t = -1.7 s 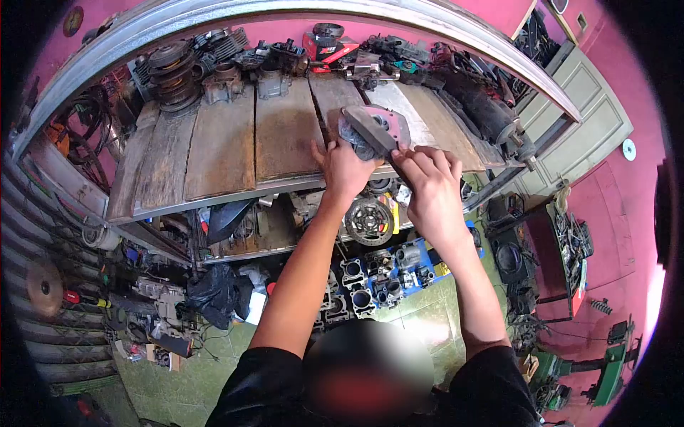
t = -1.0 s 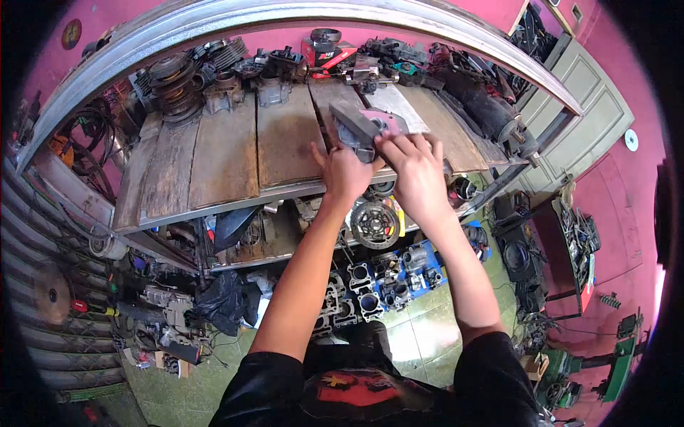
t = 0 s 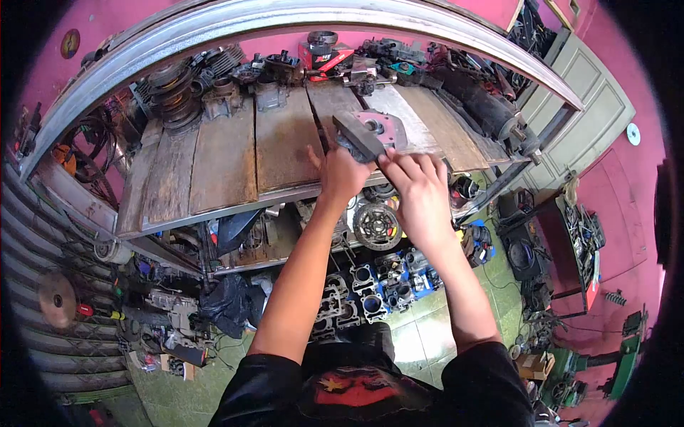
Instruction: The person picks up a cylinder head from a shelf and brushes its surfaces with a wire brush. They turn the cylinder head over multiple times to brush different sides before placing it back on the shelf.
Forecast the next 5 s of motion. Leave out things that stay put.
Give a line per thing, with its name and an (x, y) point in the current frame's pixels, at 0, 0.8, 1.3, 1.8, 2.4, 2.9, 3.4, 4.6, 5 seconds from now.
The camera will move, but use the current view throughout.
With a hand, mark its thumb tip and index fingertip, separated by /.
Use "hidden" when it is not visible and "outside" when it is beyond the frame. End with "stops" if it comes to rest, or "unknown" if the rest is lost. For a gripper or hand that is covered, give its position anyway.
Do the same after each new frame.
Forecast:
wire brush: (366, 142) (405, 134) (415, 145) (411, 146) (411, 147) (413, 137) (410, 126) (410, 127) (410, 118)
right hand: (402, 187)/(384, 157) (428, 180)/(421, 150) (433, 199)/(429, 162) (424, 203)/(423, 165) (424, 200)/(422, 164) (422, 189)/(421, 155) (427, 175)/(424, 141) (418, 170)/(418, 150) (421, 155)/(420, 139)

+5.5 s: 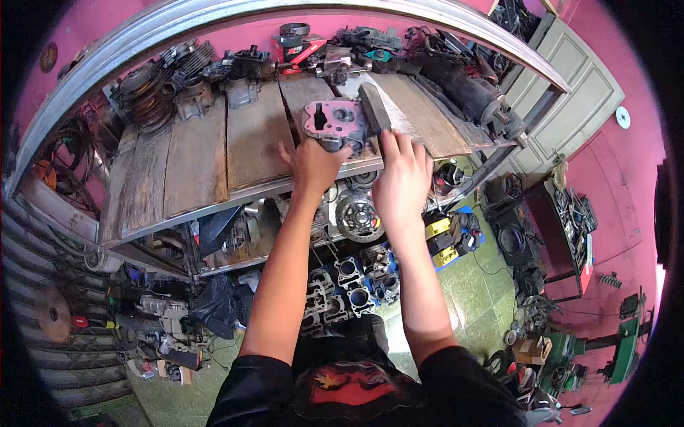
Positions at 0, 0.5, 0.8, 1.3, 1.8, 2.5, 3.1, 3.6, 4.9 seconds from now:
cylinder head with pink gasket: (335, 125) (337, 124) (336, 124) (335, 126) (335, 127) (333, 116) (330, 112) (336, 117) (187, 203)
wire brush: (377, 115) (396, 157) (407, 140) (398, 132) stops
left hand: (351, 149)/(328, 138) (350, 148)/(325, 136) (351, 147)/(324, 131) (343, 162)/(316, 138) (330, 163)/(311, 151) (334, 132)/(312, 135) (331, 138)/(316, 138) (340, 142)/(324, 141) (194, 237)/(174, 232)
right hand: (391, 164)/(389, 139) (407, 210)/(413, 174) (410, 173)/(419, 151) (398, 153)/(409, 137) (349, 163)/(366, 142) (336, 153)/(363, 118) (330, 143)/(357, 112) (335, 150)/(367, 122) (202, 238)/(239, 194)

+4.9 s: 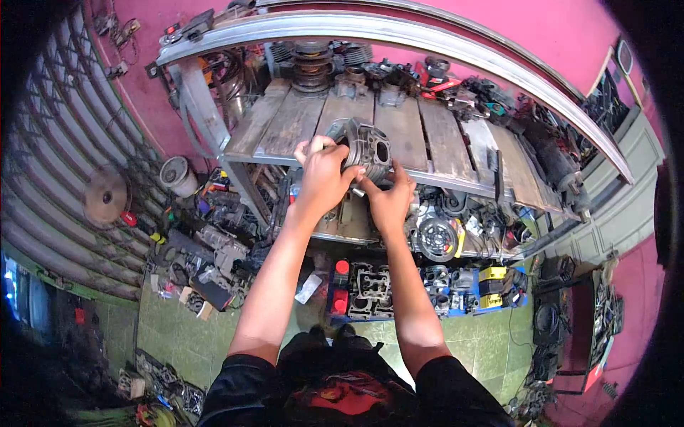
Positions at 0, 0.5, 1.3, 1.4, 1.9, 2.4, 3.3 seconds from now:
cylinder head with pink gasket: (361, 148) (322, 142) (281, 142) (281, 139) (277, 136) (278, 136) (287, 110)
left hand: (361, 171)/(345, 161) (319, 154)/(304, 150) (275, 124)/(267, 135) (276, 118)/(269, 135) (275, 150)/(272, 117) (275, 155)/(274, 118) (283, 121)/(281, 92)
right hand: (358, 178)/(394, 162) (319, 163)/(355, 145) (275, 140)/(295, 121) (275, 141)/(294, 119) (282, 149)/(291, 116) (285, 159)/(287, 121) (295, 128)/(298, 96)

